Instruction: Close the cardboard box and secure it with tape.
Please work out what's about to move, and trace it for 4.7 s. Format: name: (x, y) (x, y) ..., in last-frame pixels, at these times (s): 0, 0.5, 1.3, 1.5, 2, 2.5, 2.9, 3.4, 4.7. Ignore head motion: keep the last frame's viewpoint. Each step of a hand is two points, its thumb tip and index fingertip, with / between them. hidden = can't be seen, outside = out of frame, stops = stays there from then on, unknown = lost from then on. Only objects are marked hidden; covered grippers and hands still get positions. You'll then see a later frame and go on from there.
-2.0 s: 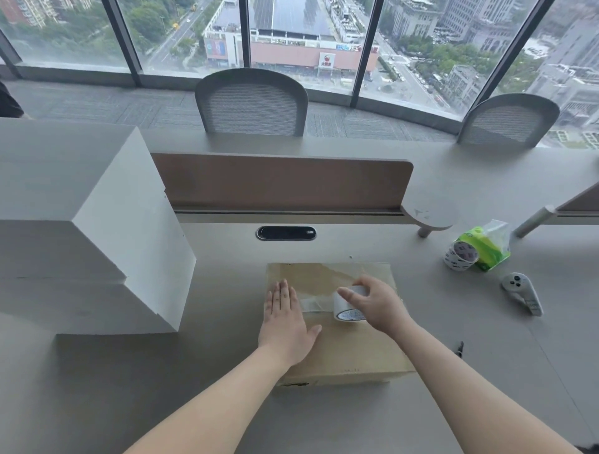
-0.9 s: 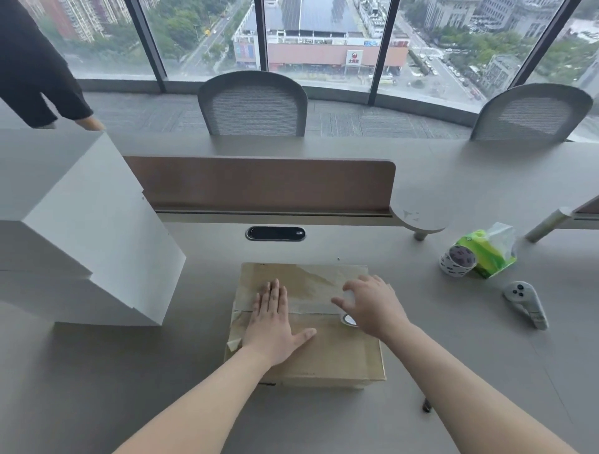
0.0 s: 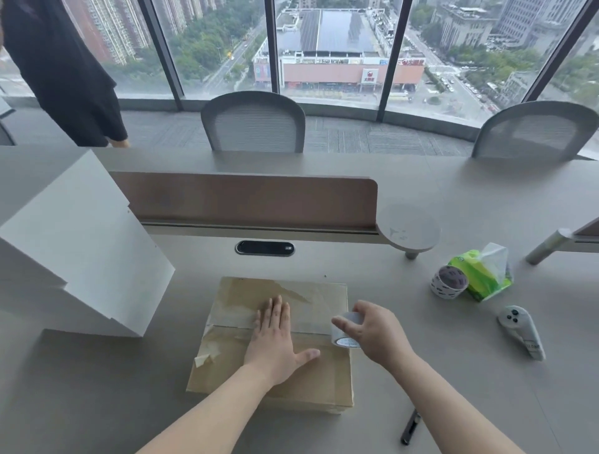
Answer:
roll of clear tape: (347, 330) (366, 333) (369, 335) (369, 338) (367, 342) (370, 342) (369, 344) (378, 345) (369, 345)
black utility knife: (412, 424) (412, 424) (412, 424) (412, 424) (412, 424) (412, 424) (412, 424) (412, 424) (416, 371)
left hand: (318, 347)/(283, 300) (336, 354)/(304, 300) (346, 351)/(313, 300) (347, 351)/(314, 301) (346, 343)/(317, 299) (358, 336)/(359, 302) (358, 335)/(357, 304) (381, 344)/(371, 330) (371, 346)/(369, 335)
right hand: (333, 316)/(356, 327) (351, 316)/(369, 329) (355, 316)/(371, 330) (356, 318)/(369, 330) (351, 323)/(359, 331) (366, 327)/(379, 327) (362, 328)/(377, 327) (416, 356)/(414, 363) (413, 371)/(418, 369)

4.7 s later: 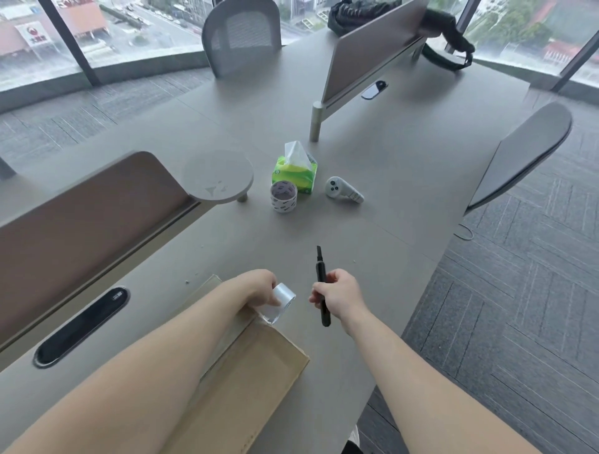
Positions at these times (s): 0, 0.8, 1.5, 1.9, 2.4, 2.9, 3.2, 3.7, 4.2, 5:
roll of clear tape: (276, 302) (288, 280) (283, 264) (294, 254) (294, 260) (289, 246) (246, 254) (237, 250) (265, 221) (253, 205)
black utility knife: (322, 286) (294, 308) (311, 319) (329, 309) (325, 296) (325, 288) stops
left hand: (279, 302)/(269, 295) (284, 286)/(286, 279) (281, 275)/(281, 271) (287, 267)/(291, 262) (287, 276)/(293, 269) (271, 264)/(288, 239) (214, 254)/(239, 235) (203, 236)/(207, 198) (233, 202)/(233, 177) (234, 191)/(229, 194)
right hand: (320, 288)/(322, 283) (293, 310)/(293, 311) (327, 312)/(321, 316) (328, 302)/(323, 305) (328, 285)/(329, 288) (296, 247)/(283, 215) (250, 256)/(250, 233) (234, 244)/(212, 234) (248, 195)/(246, 198) (246, 180)/(245, 184)

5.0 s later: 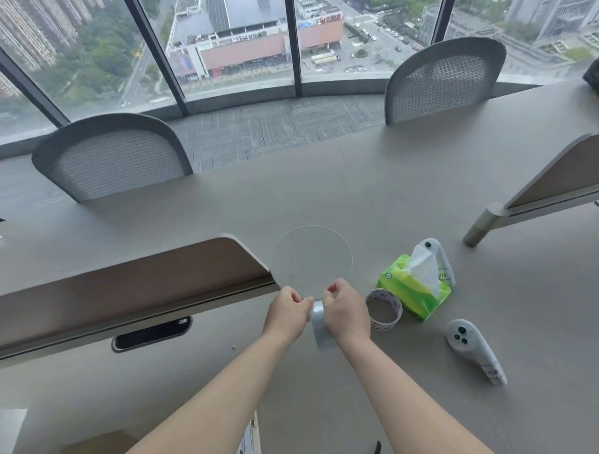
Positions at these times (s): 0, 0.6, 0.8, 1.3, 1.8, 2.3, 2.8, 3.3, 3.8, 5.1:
brown cardboard box with torn patch: (168, 444) (168, 444) (168, 444) (168, 444) (168, 444) (168, 444) (168, 444) (168, 444) (168, 444) outside
left hand: (309, 299)/(299, 304) (308, 291)/(297, 302) (307, 290)/(297, 301) (291, 308)/(282, 317) outside outside outside outside outside outside
right hand: (330, 291)/(327, 295) (330, 291)/(337, 295) (324, 287)/(335, 299) (326, 298)/(335, 310) (247, 445)/outside outside outside outside outside outside

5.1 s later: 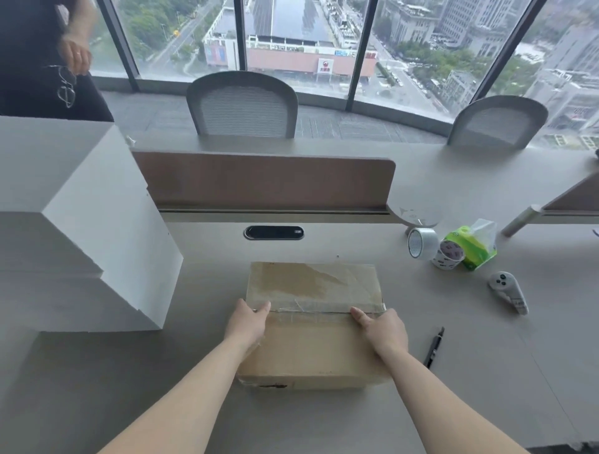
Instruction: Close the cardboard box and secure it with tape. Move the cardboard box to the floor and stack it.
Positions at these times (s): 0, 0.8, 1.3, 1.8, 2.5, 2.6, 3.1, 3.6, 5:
brown cardboard box with torn patch: (314, 324) (234, 357) hidden hidden hidden hidden hidden hidden hidden
left hand: (267, 300)/(243, 302) (157, 447)/outside unknown
right hand: (352, 306)/(376, 320) (289, 315)/(304, 296) unknown

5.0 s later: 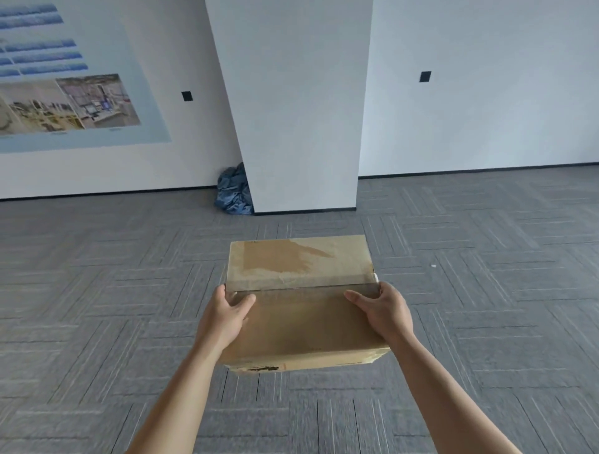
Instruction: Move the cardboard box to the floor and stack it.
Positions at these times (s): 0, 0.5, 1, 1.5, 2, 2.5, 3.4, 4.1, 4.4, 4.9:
brown cardboard box with torn patch: (301, 301) (283, 189) (280, 142) (296, 119) (292, 116) (298, 142) (305, 200) (304, 201) (304, 202) (301, 189)
left hand: (253, 289)/(223, 278) (255, 199)/(241, 204) (263, 152)/(250, 153) (280, 130)/(270, 132) (280, 126)/(274, 130) (287, 152)/(282, 153) (296, 206)/(289, 207) (296, 207)/(291, 208) (296, 207)/(291, 208) (297, 191)/(293, 192)
right hand: (346, 289)/(363, 293) (314, 194)/(327, 198) (307, 155)/(318, 159) (314, 131)/(321, 134) (308, 126)/(316, 129) (311, 149)/(316, 152) (315, 204)/(319, 206) (313, 206)/(318, 207) (313, 206)/(318, 208) (309, 191)/(316, 191)

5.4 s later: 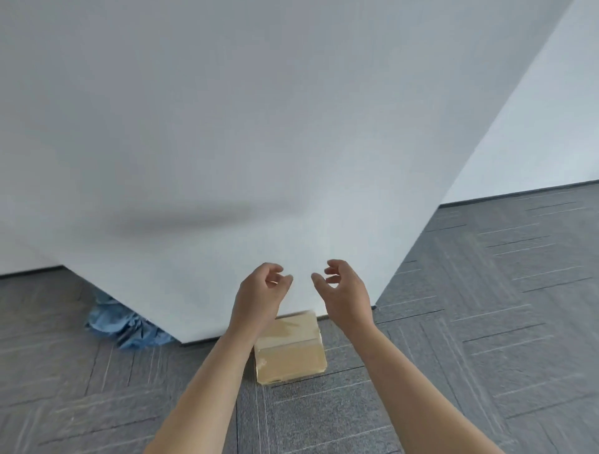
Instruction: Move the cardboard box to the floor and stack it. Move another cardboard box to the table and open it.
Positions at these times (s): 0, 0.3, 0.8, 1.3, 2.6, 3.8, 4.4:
left hand: (289, 274)/(283, 268) (313, 291)/(309, 279) outside unknown
right hand: (314, 272)/(327, 261) (354, 275)/(367, 263) outside unknown

